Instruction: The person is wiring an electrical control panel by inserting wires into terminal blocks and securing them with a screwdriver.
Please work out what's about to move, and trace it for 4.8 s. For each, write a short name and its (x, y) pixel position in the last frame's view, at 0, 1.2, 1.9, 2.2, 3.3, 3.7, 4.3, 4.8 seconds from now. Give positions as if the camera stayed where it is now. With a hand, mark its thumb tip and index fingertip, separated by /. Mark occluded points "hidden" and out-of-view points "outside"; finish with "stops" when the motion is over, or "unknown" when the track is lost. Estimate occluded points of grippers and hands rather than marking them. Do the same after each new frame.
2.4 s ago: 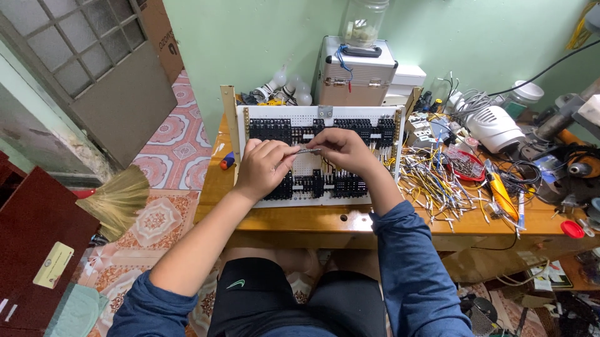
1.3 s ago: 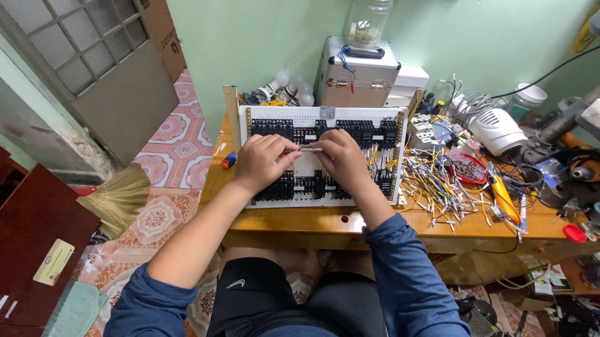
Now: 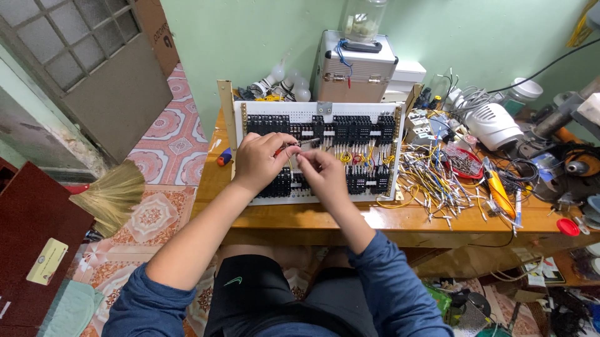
blue and orange screwdriver: (284, 147) (271, 179) (250, 255) (256, 271) (267, 283) (267, 286) stops
short black wire with white ends: (299, 144) (299, 154) (296, 165) (294, 164) (294, 164) (294, 164) (289, 158) (285, 159)
left hand: (299, 148)/(294, 143) (275, 183)/(279, 170) (253, 263)/(256, 247) (261, 276)/(263, 261) (269, 291)/(272, 276) (269, 291)/(272, 277) (269, 292)/(272, 279) (272, 298)/(271, 275)
right hand: (296, 160)/(296, 158) (289, 159)/(296, 156) (306, 178)/(310, 176) (304, 207)/(305, 203) (291, 202)/(298, 196) (299, 198)/(301, 199) (301, 165)/(296, 160) (296, 173)/(293, 164)

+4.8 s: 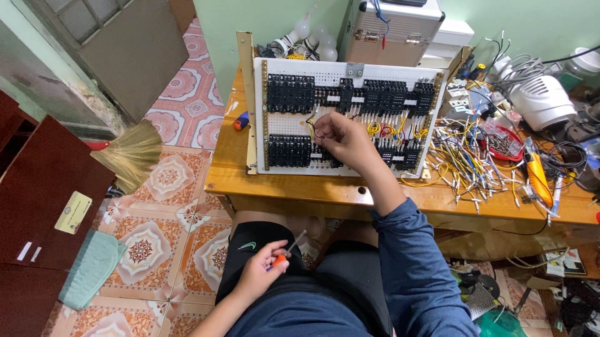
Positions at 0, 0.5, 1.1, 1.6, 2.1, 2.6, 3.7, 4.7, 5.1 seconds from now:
blue and orange screwdriver: (282, 257) (284, 152) (308, 121) (311, 110) (314, 126) (312, 113) (313, 114) (308, 125) (305, 127)
short black wire with white ends: (311, 124) (323, 117) (323, 117) (323, 117) (326, 109) (328, 101) (329, 107) (316, 128) (315, 128)
left hand: (286, 265)/(286, 243) (287, 159)/(296, 141) (304, 123)/(314, 116) (311, 115)/(316, 102) (322, 128)/(320, 118) (319, 111)/(314, 111) (321, 116)/(320, 109) (313, 127)/(320, 122) (309, 129)/(312, 120)
right hand: (319, 141)/(317, 131) (332, 168)/(330, 161) (334, 84)/(331, 83) (327, 144)/(329, 139) (325, 132)/(326, 130) (341, 102)/(341, 100) (334, 111)/(336, 109) (316, 142)/(317, 135) (319, 142)/(318, 134)

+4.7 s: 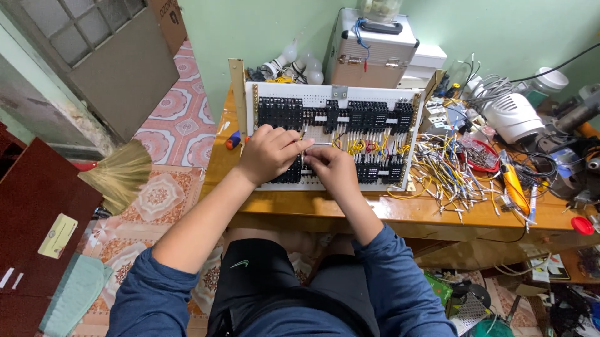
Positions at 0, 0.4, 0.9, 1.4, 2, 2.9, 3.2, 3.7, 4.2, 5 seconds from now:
blue and orange screwdriver: (297, 145) (294, 146) (295, 145) (295, 146) (294, 145) (298, 146) (281, 145) (279, 146) (250, 163) (261, 275)
left hand: (302, 147)/(309, 142) (298, 148)/(301, 140) (297, 147)/(299, 143) (298, 148)/(300, 143) (299, 150)/(299, 144) (303, 148)/(308, 143) (302, 150)/(308, 135) (298, 148)/(301, 144) (262, 157)/(284, 142) (265, 271)/(270, 259)

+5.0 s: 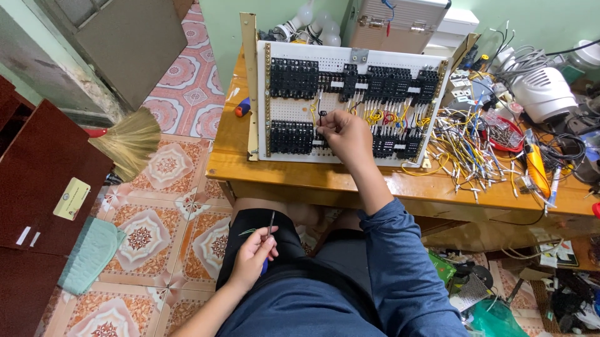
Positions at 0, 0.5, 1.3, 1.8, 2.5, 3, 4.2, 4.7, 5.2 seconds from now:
blue and orange screwdriver: (267, 243) (278, 249) (298, 162) (314, 157) (331, 160) stops
left hand: (271, 240)/(276, 228) (275, 259)/(283, 231) (296, 168)/(294, 153) (317, 164)/(319, 159) (337, 180)/(352, 167) (325, 188)/(345, 175) (319, 185)/(345, 174) (325, 188)/(342, 178) (331, 191)/(350, 183)

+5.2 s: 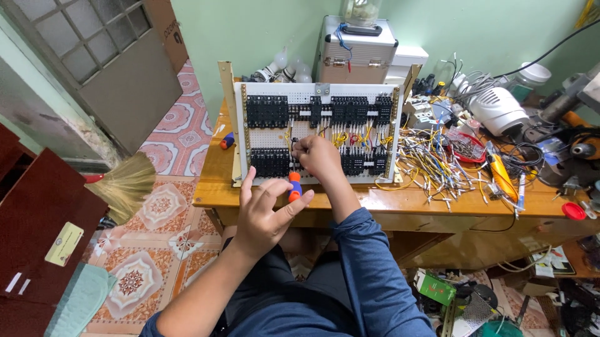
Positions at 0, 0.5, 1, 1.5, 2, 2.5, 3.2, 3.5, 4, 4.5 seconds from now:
blue and orange screwdriver: (294, 178) (296, 178) (293, 178) (295, 181) (296, 185) (296, 185) (291, 172) (282, 132) (297, 126) (299, 124)
left hand: (299, 204)/(312, 193) (303, 204)/(311, 189) (297, 201)/(305, 183) (299, 206)/(309, 193) (300, 215)/(314, 203) (303, 214)/(318, 206) (295, 204)/(302, 193) (282, 154)/(275, 132) (301, 136)/(305, 114) (301, 132)/(306, 109)
right hand: (295, 155)/(295, 151) (295, 154)/(295, 151) (296, 155)/(295, 152) (293, 156)/(297, 147) (286, 142)/(293, 144) (292, 142)/(290, 135) (305, 143)/(302, 127) (299, 147)/(294, 130) (296, 148)/(302, 124) (297, 150)/(301, 123)

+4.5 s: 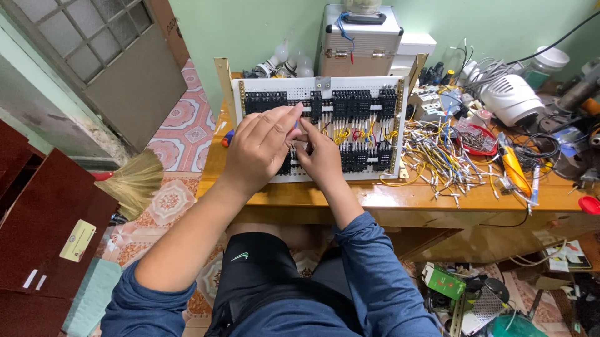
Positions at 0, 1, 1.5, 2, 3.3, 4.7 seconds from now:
blue and orange screwdriver: (296, 123) hidden hidden hidden (300, 118) (288, 173)
left hand: (299, 131)/(303, 107) (304, 133)/(310, 114) (290, 129)/(302, 108) (290, 131)/(304, 107) (304, 117)/(296, 80) (292, 180)/(285, 173)
right hand: (298, 146)/(303, 119) (296, 147)/(300, 118) (298, 146)/(302, 118) (298, 145)/(302, 118) (297, 146)/(298, 129) (302, 166)/(299, 148)

